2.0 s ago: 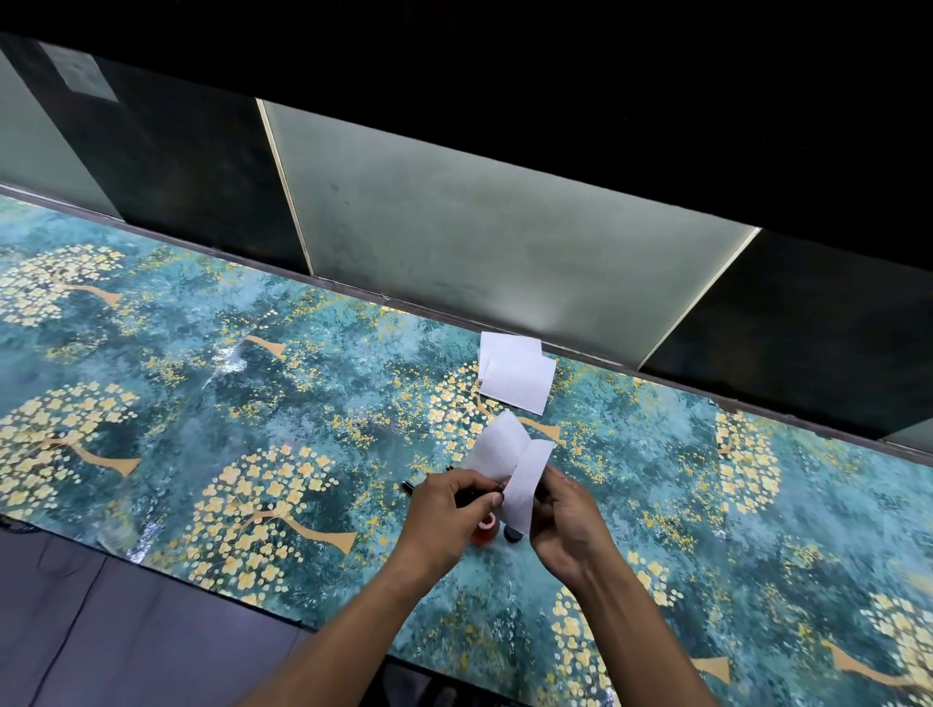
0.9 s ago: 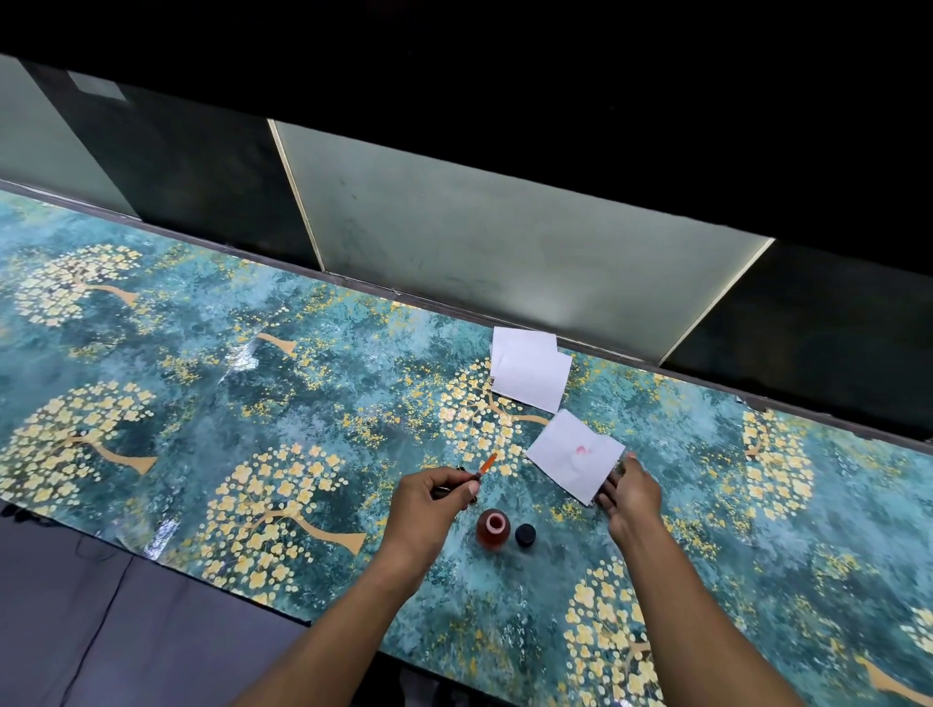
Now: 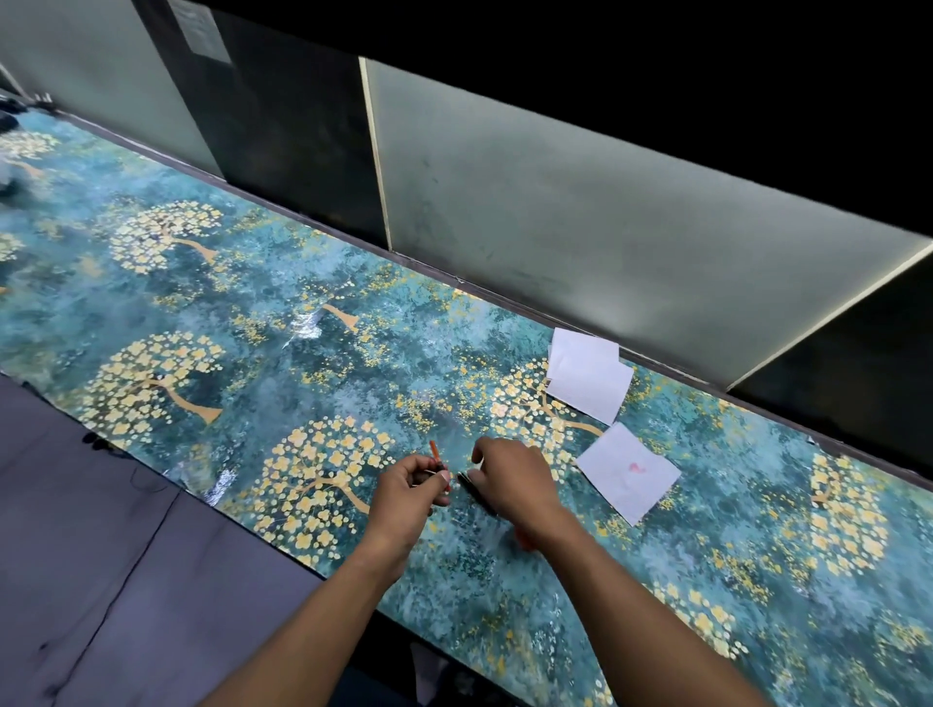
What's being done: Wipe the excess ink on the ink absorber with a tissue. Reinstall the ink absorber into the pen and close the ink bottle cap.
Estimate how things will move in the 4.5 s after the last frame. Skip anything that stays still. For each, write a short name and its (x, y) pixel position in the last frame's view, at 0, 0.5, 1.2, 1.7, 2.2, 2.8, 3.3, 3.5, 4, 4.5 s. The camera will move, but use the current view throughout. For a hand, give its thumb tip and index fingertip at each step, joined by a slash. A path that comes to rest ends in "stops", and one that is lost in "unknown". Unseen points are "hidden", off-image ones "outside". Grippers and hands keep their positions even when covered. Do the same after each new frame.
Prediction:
red-filled ink absorber: (436, 456) (428, 455) (452, 433) (458, 439) (465, 447) (458, 442) (452, 440) (451, 442) (475, 448) hidden
black pen barrel: (475, 491) (459, 484) (470, 471) (479, 479) (479, 479) (466, 480) (436, 468) (435, 469) (459, 471) (470, 482)
black pen nib section: hidden hidden hidden hidden hidden (498, 485) (489, 474) (489, 456) (493, 421) (494, 450)
left hand: (443, 471)/(447, 473) (434, 469)/(441, 470) (460, 442)/(465, 437) (467, 454)/(470, 446) (474, 466)/(478, 457) (464, 460)/(466, 449) (444, 459)/(455, 442) (445, 461)/(453, 445) (466, 466)/(470, 458) (478, 476)/(482, 469)
right hand: (471, 468)/(478, 459) (471, 479)/(474, 482) (469, 485)/(473, 479) (478, 492)/(481, 486) (477, 487)/(480, 481) (517, 458)/(519, 450) (501, 477)/(510, 475) (492, 458)/(501, 465) (501, 422)/(504, 423) (503, 446)/(506, 447)

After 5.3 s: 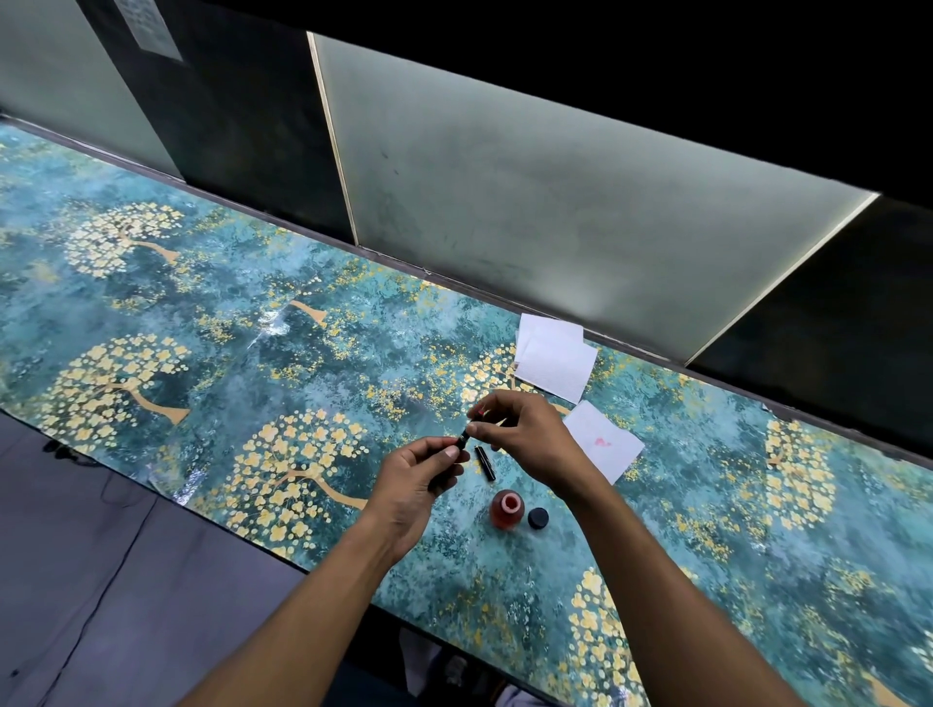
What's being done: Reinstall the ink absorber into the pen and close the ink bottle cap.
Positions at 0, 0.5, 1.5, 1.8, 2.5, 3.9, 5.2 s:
black pen barrel: (445, 471) (440, 469) (430, 480) (432, 481) (401, 452) (378, 427) (381, 470)
black pen nib section: (465, 436) (463, 436) (461, 441) (464, 443) (451, 437) (441, 417) (439, 450)
black pen cap with metal clip: (485, 465) (485, 465) (485, 465) (485, 465) (485, 465) (485, 465) (447, 427)
left hand: (454, 454)/(459, 447) (454, 450)/(459, 445) (453, 454)/(458, 447) (453, 456)/(459, 450) (443, 457)/(443, 448) (431, 447)/(429, 440) (436, 465)/(433, 459)
right hand: (465, 428)/(472, 425) (461, 424)/(466, 423) (461, 431)/(464, 432) (458, 430)/(469, 438) (441, 426)/(464, 438) (456, 391)/(461, 424) (455, 420)/(452, 419)

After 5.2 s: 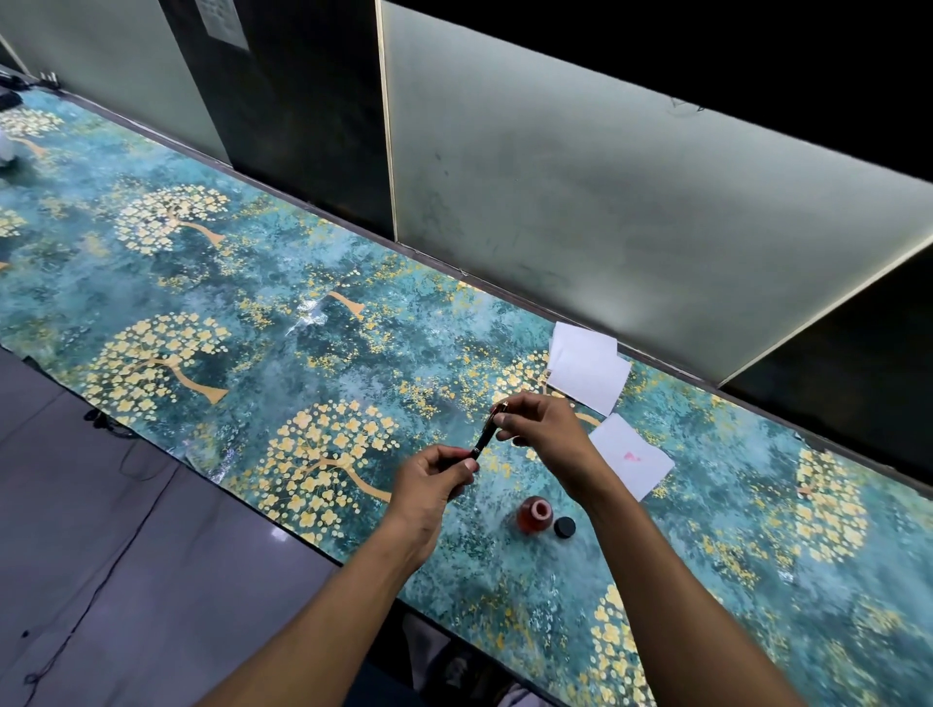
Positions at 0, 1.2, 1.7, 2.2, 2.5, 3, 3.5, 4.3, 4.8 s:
black pen barrel: (456, 465) (509, 460) (507, 467) (519, 483) (509, 494) (507, 487) (507, 487) hidden hidden
black pen cap with metal clip: (490, 429) (502, 448) (495, 449) (514, 464) (501, 459) (510, 459) stops
round black ink bottle cap: (564, 528) (564, 522) (572, 489) (567, 488) (564, 487) (550, 493) (557, 491) (543, 506) (541, 508)
left hand: (473, 465)/(471, 459) (507, 479)/(492, 473) (493, 488)/(484, 481) (495, 502)/(496, 502) (476, 498)/(485, 512) (493, 506)/(492, 490) (504, 508)/(509, 494) (537, 526)/(537, 492) (535, 525)/(538, 494)
right hand: (496, 422)/(493, 421) (556, 530)/(561, 516) (563, 495)/(566, 481) (558, 495)/(563, 480) (556, 494)/(560, 478) (549, 504)/(546, 483) (553, 501)/(552, 479) (543, 518)/(535, 500) (530, 501)/(550, 499)

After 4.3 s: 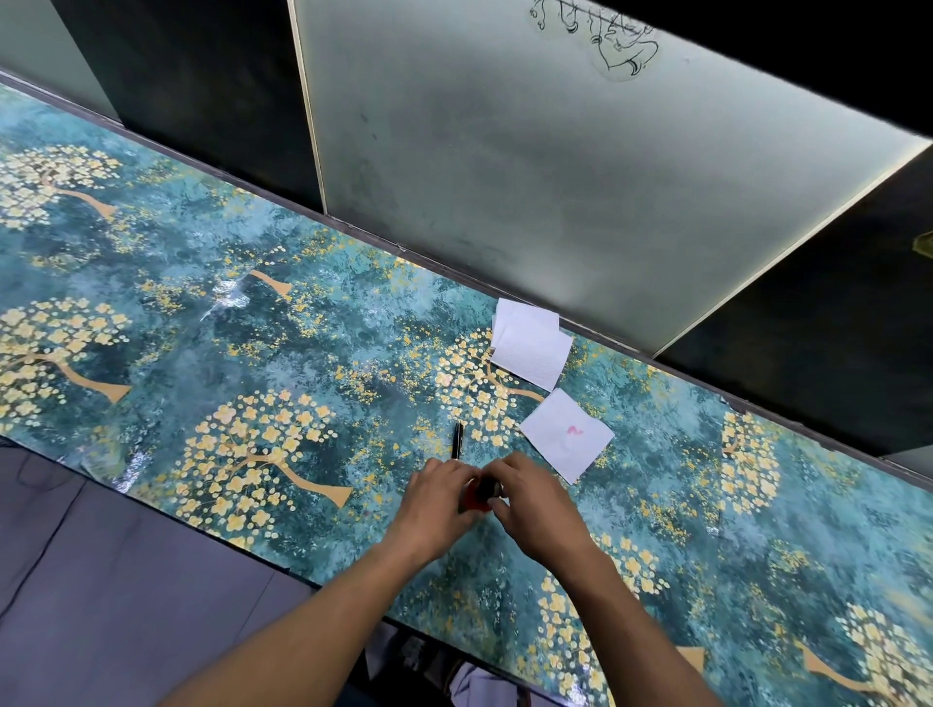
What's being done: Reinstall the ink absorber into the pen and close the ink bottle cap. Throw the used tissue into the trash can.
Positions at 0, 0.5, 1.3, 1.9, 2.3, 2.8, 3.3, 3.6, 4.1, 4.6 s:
white tissue with red ink stain: (567, 434) (567, 434) (567, 434) (567, 434) (567, 434) (567, 434) (568, 434) (560, 431) (558, 458) (576, 583)
left hand: (483, 507)/(483, 473) (481, 506)/(484, 475) (478, 505)/(482, 473) (477, 506)/(481, 475) (479, 508)/(482, 473) (482, 507)/(484, 471) (488, 506)/(483, 469) (488, 506)/(486, 469) (486, 509)/(480, 469) (464, 577)/(453, 516)
right hand: (488, 500)/(480, 482) (475, 484)/(495, 479) (476, 494)/(488, 487) (477, 495)/(494, 485) (478, 498)/(489, 486) (474, 499)/(487, 481) (570, 448)/(612, 441) (564, 451)/(595, 424) (563, 481)/(606, 449) (566, 602)/(639, 585)

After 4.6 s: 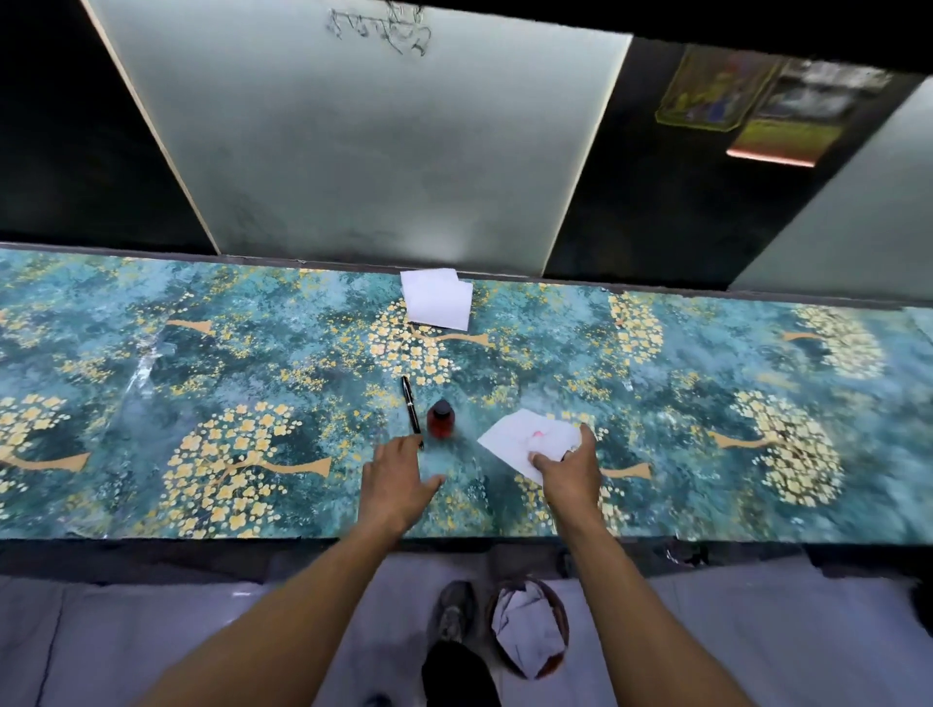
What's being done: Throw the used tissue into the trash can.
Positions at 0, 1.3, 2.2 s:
white tissue with red ink stain: (529, 442) (553, 634) (536, 628)
left hand: (444, 472)/(420, 435) (510, 659)/(510, 610) (483, 674)/(493, 628)
right hand: (528, 458)/(576, 426) (553, 644)/(559, 646) (533, 651)/(544, 637)

